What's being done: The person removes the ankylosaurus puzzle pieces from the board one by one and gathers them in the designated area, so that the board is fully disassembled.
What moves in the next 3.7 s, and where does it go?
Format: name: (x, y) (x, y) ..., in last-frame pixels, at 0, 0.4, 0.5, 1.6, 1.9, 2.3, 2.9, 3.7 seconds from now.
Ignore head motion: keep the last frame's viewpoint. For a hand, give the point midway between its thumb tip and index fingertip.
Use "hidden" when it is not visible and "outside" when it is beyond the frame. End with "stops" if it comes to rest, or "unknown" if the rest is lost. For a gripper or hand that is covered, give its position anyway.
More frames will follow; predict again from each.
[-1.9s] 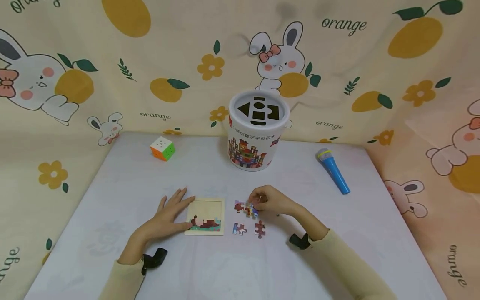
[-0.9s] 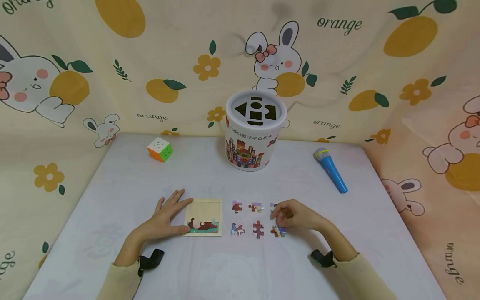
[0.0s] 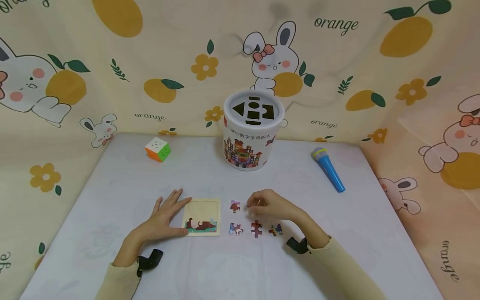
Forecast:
teal corner puzzle piece with dinosaur head: (189, 224) (189, 224) (189, 224) (187, 227) (187, 227) (187, 227) (189, 226) (202, 237)
right hand: (253, 208) (205, 212) (194, 218) (190, 225) (191, 227) (191, 226) (192, 221) (207, 228)

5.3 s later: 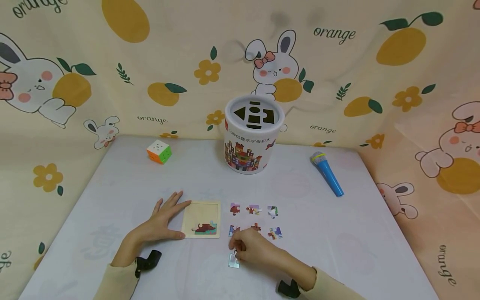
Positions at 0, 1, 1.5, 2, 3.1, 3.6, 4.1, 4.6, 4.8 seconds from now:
right hand: (238, 253) (199, 223) (196, 226) (197, 226) (202, 229) (201, 229) (200, 228) (201, 223) (203, 222)

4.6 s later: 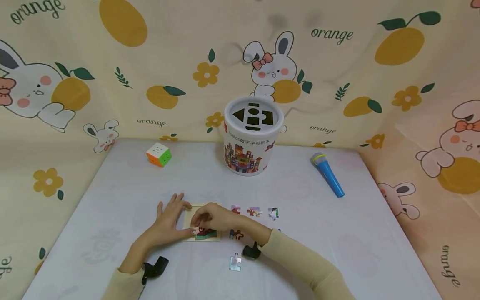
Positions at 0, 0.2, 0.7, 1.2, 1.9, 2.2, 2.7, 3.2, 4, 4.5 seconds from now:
brown, white and teal edge puzzle piece: (200, 232) (200, 233) (202, 231) (200, 232) (200, 232) (200, 232) (202, 230) (204, 229) (235, 235) (254, 254)
left hand: (197, 221) (194, 227) (197, 231) (194, 229) stops
right hand: (201, 225) (203, 225) (204, 222) (205, 227) (206, 232) (206, 231) (206, 231) (209, 227) (240, 235) (258, 253)

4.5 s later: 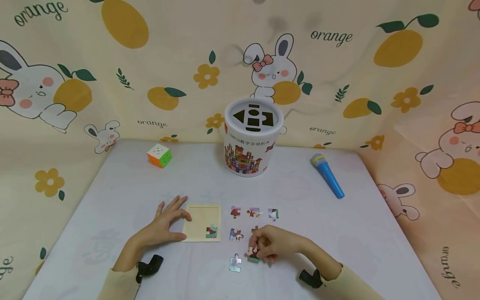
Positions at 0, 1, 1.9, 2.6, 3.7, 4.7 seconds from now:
teal and brown corner puzzle piece: (211, 232) (211, 232) (210, 231) (210, 232) (209, 233) (273, 246)
right hand: (258, 253) (262, 254) (212, 232) (212, 234) (211, 234) (273, 246)

